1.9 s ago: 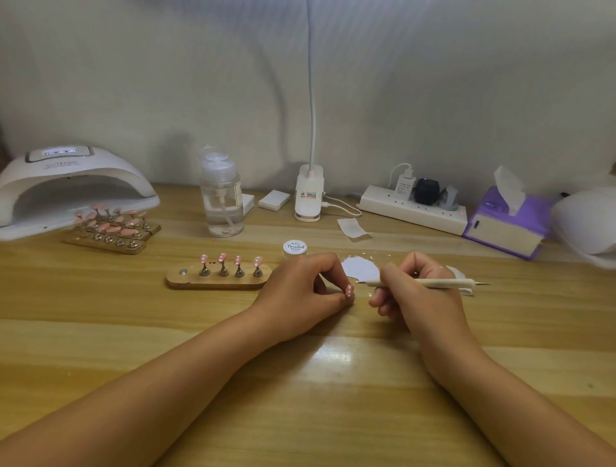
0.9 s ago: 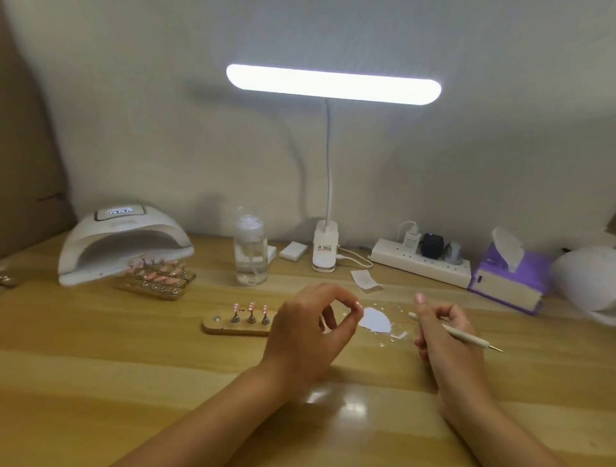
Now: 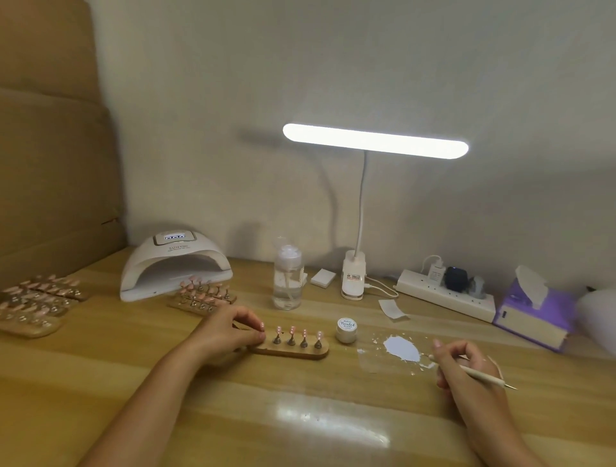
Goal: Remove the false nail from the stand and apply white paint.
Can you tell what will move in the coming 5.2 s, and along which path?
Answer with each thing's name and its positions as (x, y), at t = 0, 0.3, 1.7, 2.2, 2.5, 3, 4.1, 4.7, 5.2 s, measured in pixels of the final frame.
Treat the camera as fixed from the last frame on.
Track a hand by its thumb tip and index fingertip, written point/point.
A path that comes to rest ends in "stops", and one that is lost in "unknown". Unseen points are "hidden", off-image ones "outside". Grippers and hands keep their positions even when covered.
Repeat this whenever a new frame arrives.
white dotting pen: (472, 372) (466, 372) (453, 365) (416, 360) (431, 358) (443, 359) (441, 359) (436, 358) (430, 363)
oval wooden nail holder: (286, 348) (286, 348) (296, 342) (353, 328) (374, 337) (384, 331) (382, 334) (378, 335) (372, 342)
pink false nail on metal peg: (262, 330) (265, 331) (270, 337) (324, 323) (342, 330) (351, 322) (348, 317) (345, 314) (340, 321)
left hand: (263, 337)/(261, 331) (264, 340)/(264, 332) (281, 356)/(283, 326) (338, 344)/(337, 311) (356, 355)/(357, 318) (356, 332)/(354, 321) (354, 333)/(350, 319) (346, 325)/(347, 321) (343, 329)/(342, 324)
right hand: (432, 340)/(441, 362) (428, 340)/(436, 363) (430, 345)/(435, 347) (381, 377)/(392, 333) (397, 365)/(407, 322) (405, 362)/(418, 323) (402, 366)/(415, 325) (400, 365)/(412, 323) (395, 368)/(405, 329)

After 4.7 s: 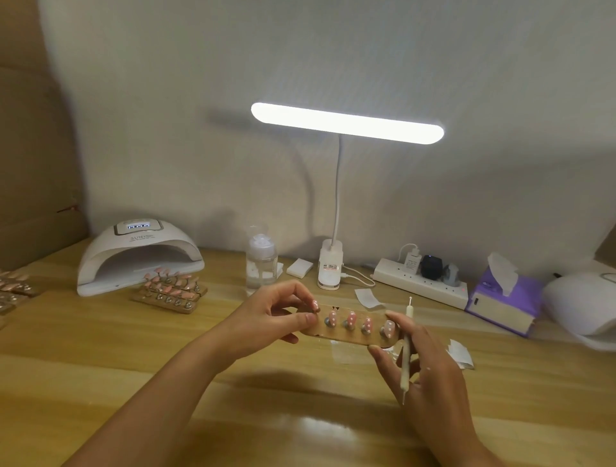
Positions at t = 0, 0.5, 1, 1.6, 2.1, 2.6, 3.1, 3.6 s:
white dotting pen: (407, 349) (401, 353) (404, 354) (401, 355) (406, 354) (399, 360) stops
oval wooden nail holder: (350, 326) (344, 334) (344, 332) (342, 333) (315, 313) (338, 333) (350, 343) outside
pink false nail on metal peg: (316, 306) (311, 313) (308, 311) (306, 320) (283, 304) (306, 319) (316, 326) hidden
left hand: (316, 317)/(318, 313) (314, 321)/(313, 316) (309, 320)/(311, 313) (328, 348)/(327, 315) (305, 329)/(305, 301) (328, 346)/(327, 316) (342, 360)/(341, 319) (352, 357)/(351, 334)
right hand: (371, 356)/(384, 313) (366, 360)/(378, 319) (365, 358)/(379, 321) (367, 356)/(376, 322) (408, 355)/(390, 341) (411, 357)/(398, 317) (375, 364)/(380, 334) outside

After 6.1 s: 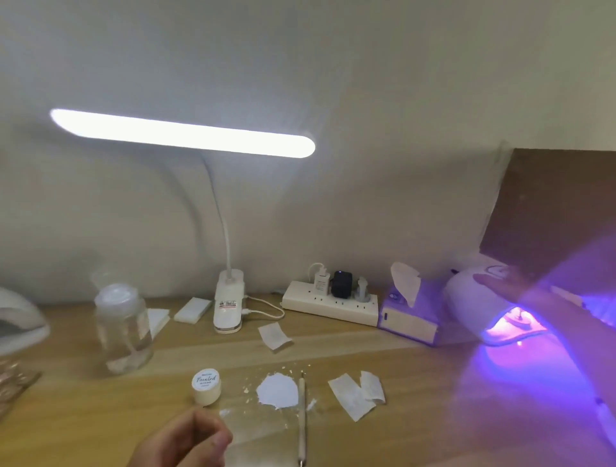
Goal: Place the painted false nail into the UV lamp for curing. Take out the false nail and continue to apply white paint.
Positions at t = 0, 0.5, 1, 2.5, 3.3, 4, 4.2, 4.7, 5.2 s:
white dotting pen: (302, 420) (298, 412) (310, 392) (324, 371) (317, 384) (295, 428) (299, 423) (347, 382) (339, 367)
pink false nail on metal peg: hidden hidden hidden (89, 441) outside (258, 457) (269, 447) (269, 452) (274, 436)

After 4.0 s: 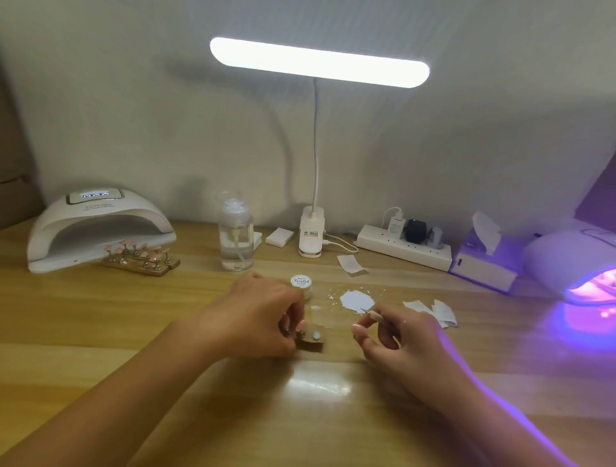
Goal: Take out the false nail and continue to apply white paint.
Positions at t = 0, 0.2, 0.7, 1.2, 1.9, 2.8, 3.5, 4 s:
white dotting pen: (383, 320) (384, 320) (428, 294) (416, 289) (398, 303) (434, 306) (417, 311) (417, 311)
narrow wooden nail holder: (289, 337) (255, 323) stops
left hand: (296, 339)/(298, 326) (265, 325)/(271, 312) (367, 349)/(358, 325) (370, 323)/(359, 321) (366, 321)/(352, 321) (361, 325)/(363, 330) stops
right hand: (352, 329)/(361, 335) (357, 325)/(365, 332) (407, 284)/(404, 287) (403, 271)/(395, 290) (377, 292)/(385, 303) (388, 274)/(389, 288) (372, 306)/(387, 316) (372, 306)/(387, 315)

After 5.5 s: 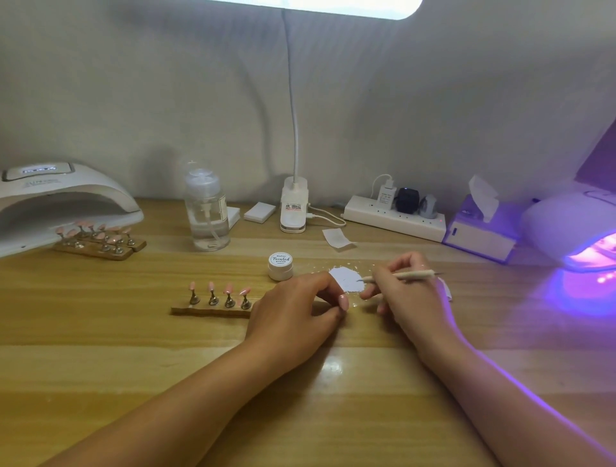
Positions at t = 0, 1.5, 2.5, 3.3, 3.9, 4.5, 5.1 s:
white dotting pen: (399, 276) (412, 297) (410, 297) (395, 288) (415, 291) (409, 299) (410, 298)
right hand: (377, 267)/(382, 272) (368, 290)/(388, 301) (366, 290)/(384, 301) (369, 282)/(377, 285) (363, 266)/(374, 281) (359, 295)/(374, 301) (360, 293)/(376, 301)

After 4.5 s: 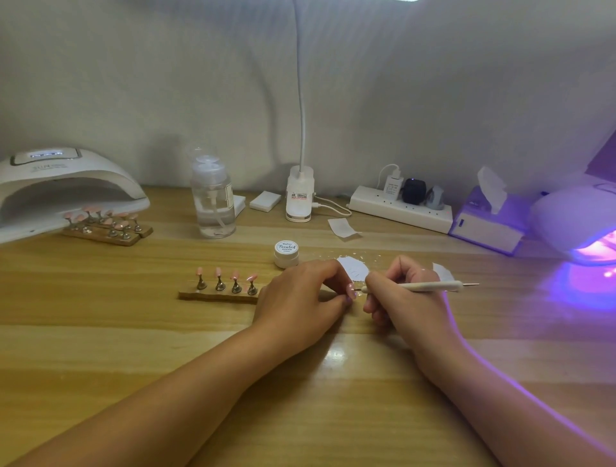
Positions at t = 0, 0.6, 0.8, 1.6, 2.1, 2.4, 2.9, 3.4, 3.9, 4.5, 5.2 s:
white dotting pen: (416, 287) (417, 287) (416, 287) (418, 287) (440, 284) (412, 273) (419, 275) (418, 286) (416, 286) (440, 281) (397, 285)
right hand: (365, 283)/(381, 289) (367, 281)/(383, 289) (366, 282)/(383, 289) (367, 280)/(382, 289) (388, 248)/(401, 268) (386, 261)/(393, 268) (384, 248)/(389, 254) (370, 281)/(386, 288) (370, 281)/(385, 288) (388, 240)/(401, 261) (370, 271)/(381, 282)

